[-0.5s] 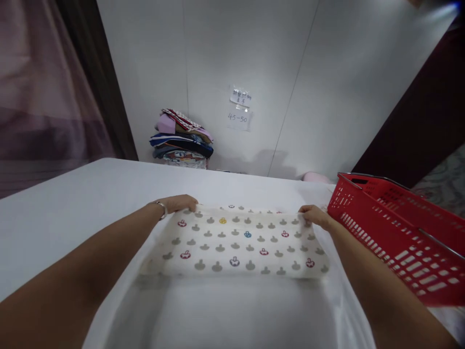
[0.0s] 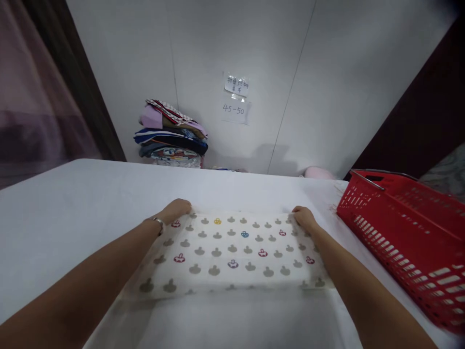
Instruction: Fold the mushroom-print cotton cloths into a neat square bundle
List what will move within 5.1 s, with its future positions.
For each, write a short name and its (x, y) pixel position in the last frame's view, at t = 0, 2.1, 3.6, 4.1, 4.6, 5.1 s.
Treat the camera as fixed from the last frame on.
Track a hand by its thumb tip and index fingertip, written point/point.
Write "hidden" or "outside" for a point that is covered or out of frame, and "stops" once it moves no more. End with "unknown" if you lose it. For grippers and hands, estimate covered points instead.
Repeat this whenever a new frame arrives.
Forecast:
cream mushroom-print cloth: (232, 249) (232, 251) (241, 276) (237, 273) (232, 267) (232, 263)
right hand: (296, 217)/(291, 215) (320, 259)/(321, 249) unknown

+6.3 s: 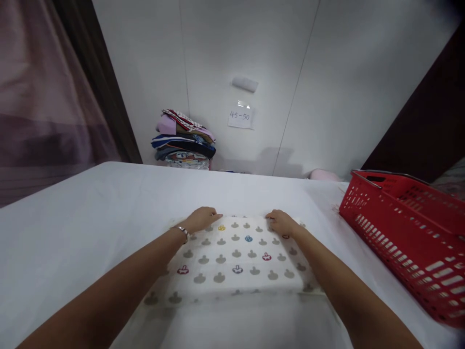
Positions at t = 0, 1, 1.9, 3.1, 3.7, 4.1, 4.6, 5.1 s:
left hand: (222, 215)/(216, 220) (229, 215)/(230, 217) (236, 232)/(237, 218) (202, 256)/(203, 235) (214, 314)/(226, 277) (215, 312)/(225, 276) (175, 276)/(178, 253) (198, 234)/(191, 219)
right hand: (272, 225)/(265, 219) (268, 219)/(267, 218) (259, 230)/(258, 217) (301, 250)/(302, 237) (267, 295)/(264, 262) (238, 312)/(237, 271) (327, 280)/(323, 263) (285, 249)/(284, 235)

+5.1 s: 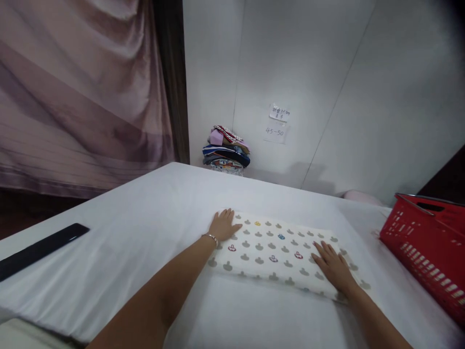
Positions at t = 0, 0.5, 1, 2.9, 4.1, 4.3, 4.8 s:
cream mushroom-print cloth: (275, 251) (275, 251) (275, 251) (266, 226) (272, 239) (278, 241) (270, 237)
left hand: (240, 225)/(234, 212) (253, 227)/(247, 213) (250, 227)/(245, 212) (239, 190)/(231, 186) (257, 273)/(278, 273) (292, 273)/(298, 270) (332, 271)/(327, 266)
right hand: (315, 257)/(315, 244) (282, 235)/(285, 224) (298, 229)/(301, 221) (321, 239)/(314, 240) (330, 332)/(308, 318) (345, 304)/(329, 294) (338, 268)/(338, 263)

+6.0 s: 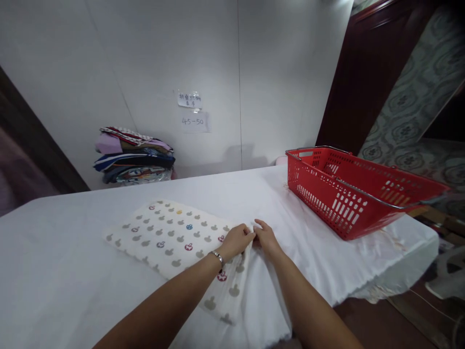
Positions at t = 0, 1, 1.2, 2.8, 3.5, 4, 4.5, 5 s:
cream mushroom-print cloth: (182, 241) (186, 246) (187, 248) (196, 246) (196, 246) (196, 246) (196, 246) (186, 244)
left hand: (251, 234)/(250, 238) (256, 260)/(256, 241) (255, 283)/(256, 252) (142, 231)/(138, 223) (168, 211)/(166, 204) (182, 212)/(181, 203) (167, 221)/(166, 210) (121, 228)/(103, 235)

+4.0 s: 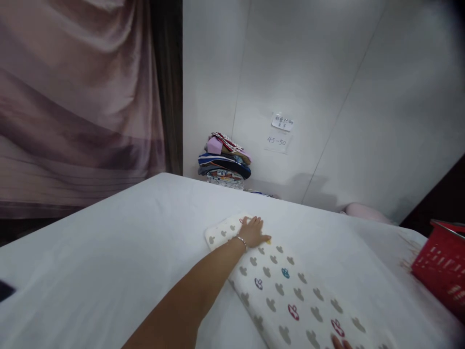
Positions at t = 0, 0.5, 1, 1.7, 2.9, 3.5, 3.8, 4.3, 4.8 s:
cream mushroom-print cloth: (280, 289) (280, 289) (273, 282) (257, 273) stops
left hand: (272, 237)/(266, 223) (260, 242)/(256, 226) (223, 229)/(207, 227) (223, 214)/(213, 205) (362, 347)/(359, 345) outside outside outside/(369, 348) (370, 347)/(367, 347)

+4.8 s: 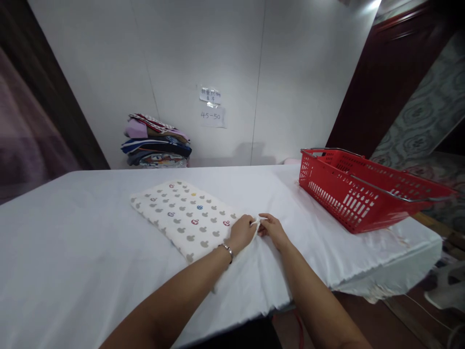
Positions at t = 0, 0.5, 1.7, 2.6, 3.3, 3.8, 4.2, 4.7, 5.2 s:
cream mushroom-print cloth: (189, 217) (190, 223) (203, 224) (186, 219) stops
left hand: (253, 224)/(254, 226) (263, 246)/(258, 236) (195, 238)/(191, 227) (171, 215)/(163, 208) (160, 199)/(150, 195) (189, 190)/(181, 184) (190, 187)/(182, 182) (222, 222)/(223, 209) (259, 231)/(251, 228)
right hand: (258, 219)/(259, 216) (256, 222)/(257, 219) (259, 224)/(258, 224) (197, 283)/(187, 262) unknown

